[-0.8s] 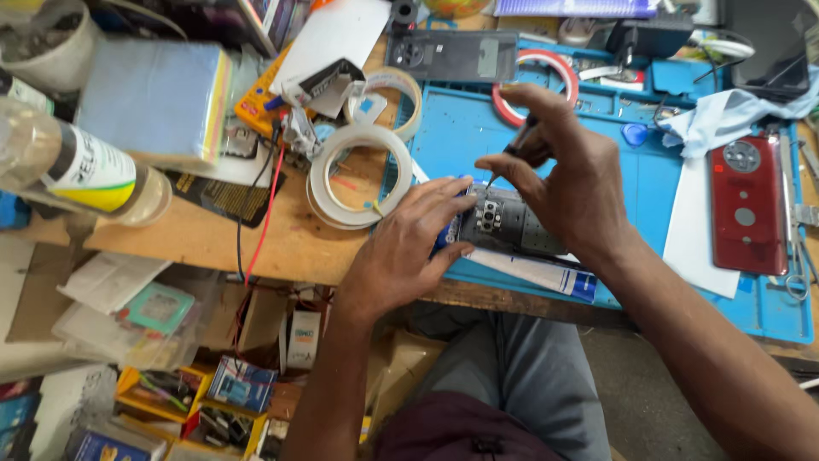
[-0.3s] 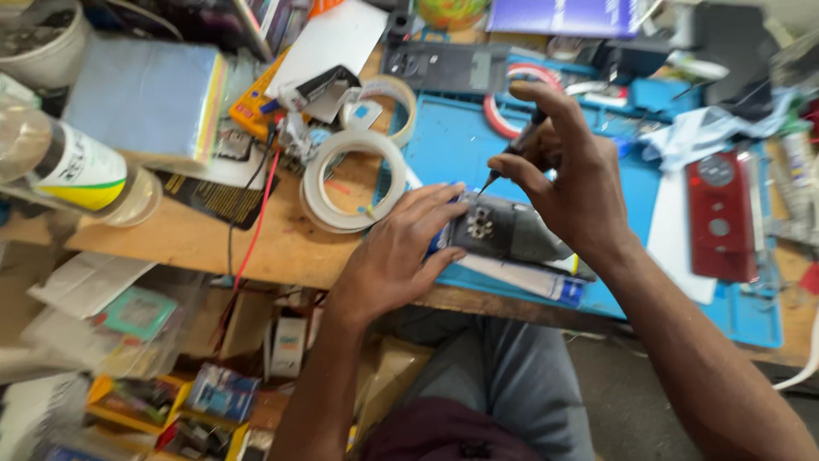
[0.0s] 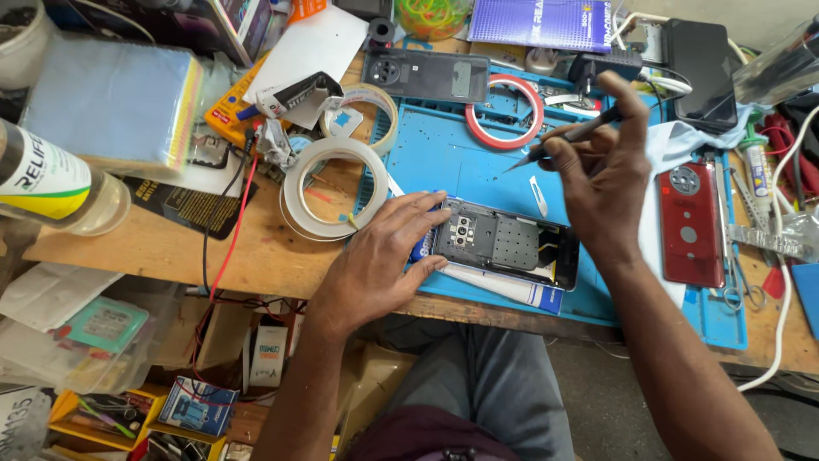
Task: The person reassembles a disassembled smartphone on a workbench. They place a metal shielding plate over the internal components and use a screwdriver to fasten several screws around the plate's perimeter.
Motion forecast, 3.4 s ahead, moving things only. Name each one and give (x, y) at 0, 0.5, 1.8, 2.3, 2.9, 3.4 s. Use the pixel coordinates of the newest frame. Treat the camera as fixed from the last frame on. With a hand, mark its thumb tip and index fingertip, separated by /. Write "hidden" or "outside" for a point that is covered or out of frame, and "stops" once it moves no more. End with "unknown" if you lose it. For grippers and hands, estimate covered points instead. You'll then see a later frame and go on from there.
precision screwdriver: (567, 137) (559, 143) (553, 145) (565, 141) (601, 138) (602, 148)
tiny screw: (494, 177) (494, 177) hidden hidden hidden (503, 156)
left hand: (441, 263)/(448, 210) (442, 266)/(447, 212) (488, 191)/(485, 174) (487, 172)/(485, 174) (502, 159)/(507, 146) (501, 144)/(504, 139)
right hand: (556, 137)/(610, 84) (544, 147)/(589, 98) (543, 138)/(599, 87) (553, 144)/(610, 100) (582, 153)/(675, 107) (569, 159)/(672, 112)

